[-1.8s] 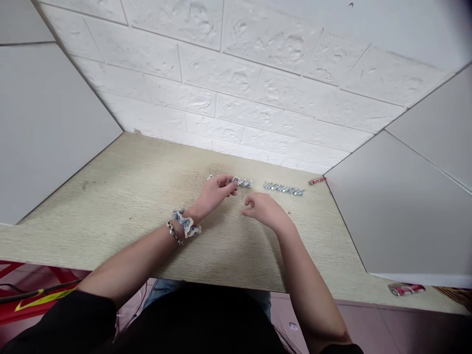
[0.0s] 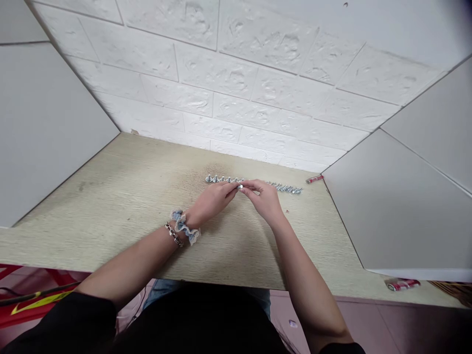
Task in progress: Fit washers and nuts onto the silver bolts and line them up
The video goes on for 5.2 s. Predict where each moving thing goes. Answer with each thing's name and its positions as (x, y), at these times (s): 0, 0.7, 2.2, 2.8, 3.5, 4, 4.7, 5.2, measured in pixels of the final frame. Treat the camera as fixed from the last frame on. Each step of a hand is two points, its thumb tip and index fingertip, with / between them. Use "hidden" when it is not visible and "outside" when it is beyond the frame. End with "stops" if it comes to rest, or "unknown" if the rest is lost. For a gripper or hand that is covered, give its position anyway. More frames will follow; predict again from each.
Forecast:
right hand: (241, 189)/(238, 185) (243, 184)/(247, 198) (245, 184)/(255, 201) (242, 189)/(236, 185) (244, 185)/(243, 197) (240, 190)/(236, 186) (241, 191)/(244, 198) (241, 190)/(237, 185)

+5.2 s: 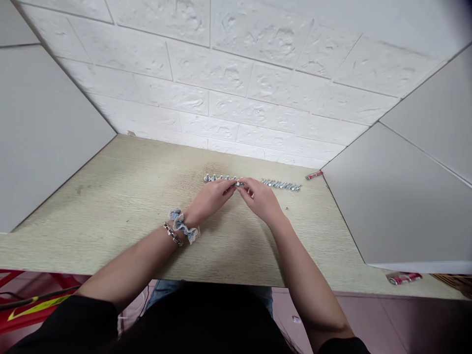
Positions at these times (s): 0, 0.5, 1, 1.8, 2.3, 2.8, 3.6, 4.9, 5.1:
right hand: (239, 189)/(235, 184) (241, 185)/(246, 201) (240, 188)/(234, 181) (242, 184)/(246, 197) (238, 188)/(235, 185) (239, 184)/(244, 198) (237, 188)/(234, 187) (236, 188)/(235, 189) (235, 188)/(238, 195)

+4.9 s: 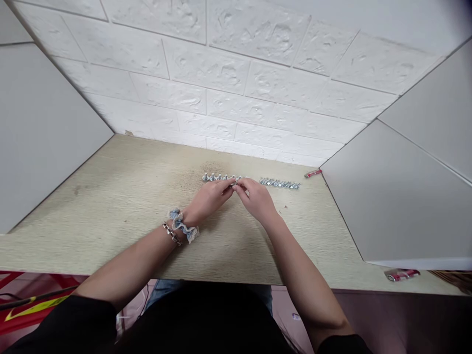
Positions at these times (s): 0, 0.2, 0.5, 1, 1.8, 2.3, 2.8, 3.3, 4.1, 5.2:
right hand: (235, 187)/(233, 188) (233, 187)/(237, 194) (233, 188)/(240, 202) (238, 188)/(232, 184) (235, 185)/(240, 198) (237, 188)/(229, 182) (234, 187)/(232, 186) (235, 185)/(238, 197) (236, 188)/(231, 185) (240, 187)/(234, 184)

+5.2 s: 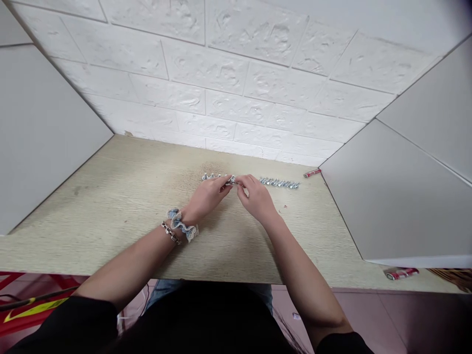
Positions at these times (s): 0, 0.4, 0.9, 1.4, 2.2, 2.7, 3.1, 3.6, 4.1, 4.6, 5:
right hand: (239, 187)/(233, 184) (237, 187)/(232, 185) (234, 187)/(236, 194) (234, 188)/(239, 197) (236, 187)/(229, 184) (234, 187)/(232, 187) (233, 186)/(237, 198) (240, 187)/(230, 186) (237, 188)/(231, 185) (234, 188)/(236, 195) (234, 186)/(236, 186)

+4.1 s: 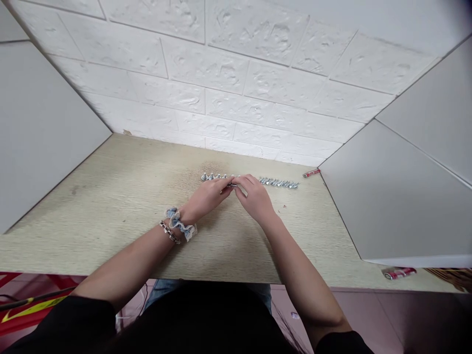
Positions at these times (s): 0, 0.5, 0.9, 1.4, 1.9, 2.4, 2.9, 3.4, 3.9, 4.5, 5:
left hand: (231, 189)/(237, 179) (232, 191)/(237, 180) (232, 188)/(235, 178) (231, 189)/(236, 178) (234, 193)/(238, 181) (238, 192)/(239, 188) (234, 189)/(234, 183) (233, 190)/(236, 183) (237, 190)/(235, 189) (232, 190)/(232, 186) (234, 188)/(231, 186)
right hand: (237, 188)/(230, 185) (233, 188)/(235, 194) (234, 186)/(236, 186) (234, 188)/(230, 184) (233, 188)/(236, 198) (237, 183)/(236, 196) (238, 188)/(229, 186) (233, 188)/(230, 186) (234, 185)/(236, 195) (232, 189)/(231, 189) (234, 184)/(233, 186)

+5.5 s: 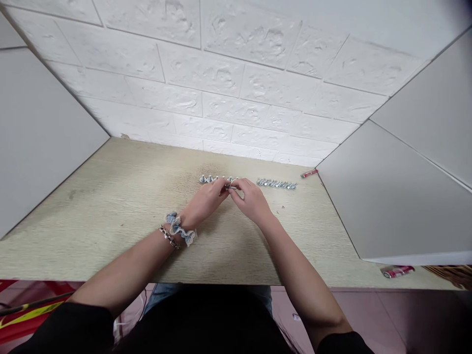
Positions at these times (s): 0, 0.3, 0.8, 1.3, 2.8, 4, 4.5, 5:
right hand: (231, 191)/(228, 189) (231, 188)/(232, 197) (231, 191)/(228, 189) (233, 186)/(232, 194) (230, 189)/(232, 197) (230, 192)/(228, 190) (231, 189)/(233, 199) (232, 192)/(228, 191)

